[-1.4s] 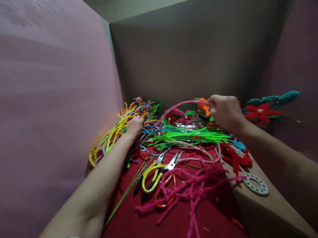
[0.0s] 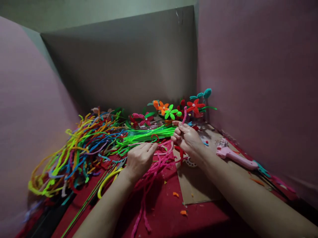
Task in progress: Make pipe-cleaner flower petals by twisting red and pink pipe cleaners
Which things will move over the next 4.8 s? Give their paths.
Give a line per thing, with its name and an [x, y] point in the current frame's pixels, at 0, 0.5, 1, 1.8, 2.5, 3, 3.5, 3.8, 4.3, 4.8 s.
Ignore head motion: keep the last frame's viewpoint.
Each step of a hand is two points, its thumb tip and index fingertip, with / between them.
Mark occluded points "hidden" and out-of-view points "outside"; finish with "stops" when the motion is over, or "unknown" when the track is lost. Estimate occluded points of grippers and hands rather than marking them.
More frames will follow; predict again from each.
pink pipe cleaner: [171, 147] [170, 140] [161, 143] [174, 153] [163, 145] [161, 144] [162, 141] [162, 142] [163, 142] [162, 139]
left hand: [154, 150]/[159, 146] [152, 152]/[156, 151] [137, 137]/[136, 137] [160, 159]/[162, 166] [137, 137]/[134, 142] [133, 136]/[132, 137] [133, 140]/[130, 140] [132, 140]/[129, 141] [131, 139]/[130, 139] [123, 141]/[122, 140]
right hand: [178, 123]/[176, 123] [195, 114]/[192, 118] [195, 120]/[191, 122] [189, 123]/[188, 124] [189, 120]/[188, 120] [190, 117]/[187, 120] [192, 115]/[191, 116] [192, 114]/[191, 117] stops

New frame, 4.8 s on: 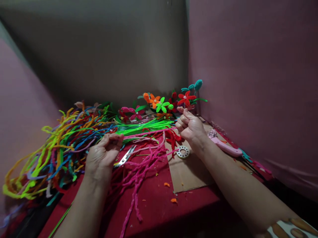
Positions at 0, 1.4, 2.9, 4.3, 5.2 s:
pink pipe cleaner: [152, 133] [165, 121] [147, 142] [139, 146] [122, 147]
left hand: [110, 137]/[108, 135] [143, 140]/[140, 143] [116, 133]/[115, 128] [111, 132]/[124, 128] [151, 144]/[156, 138]
right hand: [185, 107]/[182, 109] [156, 128]/[149, 130] [177, 112]/[175, 114] [166, 123]/[165, 121] [164, 127]/[165, 123]

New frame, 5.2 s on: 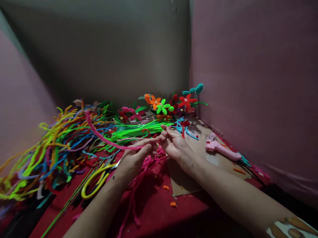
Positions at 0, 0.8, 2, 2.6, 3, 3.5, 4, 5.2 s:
pink pipe cleaner: [122, 147] [122, 139] [128, 136] [125, 137] [128, 140] [129, 135] stops
left hand: [152, 146]/[157, 139] [135, 136]/[142, 140] [149, 149]/[147, 153] [148, 147]/[150, 146] [148, 152]/[152, 149] [149, 152]/[151, 153] [149, 150]/[151, 151] [139, 139]/[138, 142]
right hand: [165, 128]/[166, 125] [150, 145]/[148, 146] [151, 149]/[143, 151] [152, 147]/[153, 154] [151, 149]/[153, 156] [152, 150]/[151, 157] [152, 150]/[151, 157] [148, 153]/[147, 158]

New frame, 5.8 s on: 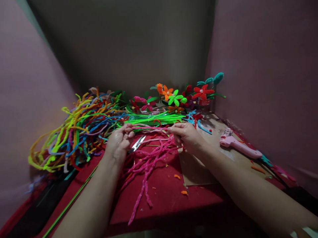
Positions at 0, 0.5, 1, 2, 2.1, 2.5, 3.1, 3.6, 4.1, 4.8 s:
pink pipe cleaner: [148, 129] [158, 123] [163, 114] [152, 119] [152, 119] stops
left hand: [131, 127]/[128, 124] [136, 131]/[134, 127] [136, 130]/[133, 123] [115, 122]/[113, 121] [115, 121]/[113, 121] [114, 120]/[114, 122] [115, 121]/[114, 122] [117, 120]/[117, 124] [118, 120]/[119, 123] [119, 121]/[120, 124]
right hand: [168, 129]/[172, 137] [189, 107]/[193, 112] [197, 106]/[197, 108] [189, 108]/[187, 118] [189, 109]/[187, 117] [187, 111]/[187, 118] [189, 110]/[188, 117] stops

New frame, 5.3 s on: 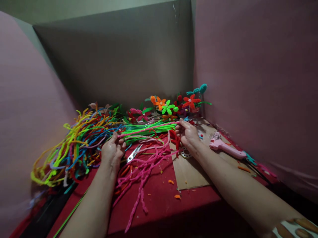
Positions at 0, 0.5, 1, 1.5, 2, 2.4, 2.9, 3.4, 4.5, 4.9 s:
pink pipe cleaner: [149, 128] [149, 129] [150, 128] [149, 128] [148, 130] [147, 130] [147, 131] [144, 142] [147, 172] [165, 175]
left hand: [117, 133]/[117, 136] [117, 133]/[117, 136] [117, 133]/[118, 136] [120, 133]/[120, 135] [112, 135]/[112, 136] [117, 134]/[117, 135] [117, 133]/[117, 136] [115, 130]/[111, 129] [154, 153]/[151, 160] [166, 136]/[165, 139]
right hand: [180, 118]/[179, 124] [180, 118]/[179, 123] [180, 118]/[179, 124] [180, 117]/[179, 124] [178, 120]/[179, 125] [174, 123]/[176, 120] [176, 123]/[177, 122] [175, 124]/[174, 124] [167, 128]/[167, 128] [164, 132]/[166, 133]

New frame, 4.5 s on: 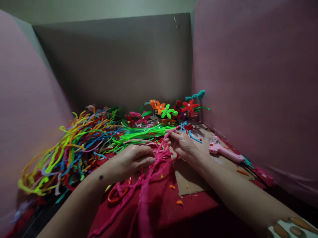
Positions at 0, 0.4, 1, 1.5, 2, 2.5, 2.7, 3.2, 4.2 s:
pink pipe cleaner: [148, 177] [168, 180] [166, 182] [169, 183] [163, 182] [153, 180] [152, 180] [147, 185] [148, 183]
left hand: [157, 157]/[154, 164] [168, 139]/[167, 143] [166, 143]/[165, 148] [166, 145]/[165, 150] [165, 146]/[165, 149] [156, 137]/[156, 144] [163, 144]/[163, 151] [162, 149]/[160, 156] [125, 162]/[123, 164]
right hand: [168, 131]/[168, 132] [166, 135]/[168, 136] [164, 139]/[165, 143] [163, 141]/[164, 145] [164, 141]/[165, 145] [167, 140]/[168, 142] [166, 140]/[168, 141] [165, 142]/[166, 144] [166, 146]/[170, 144]

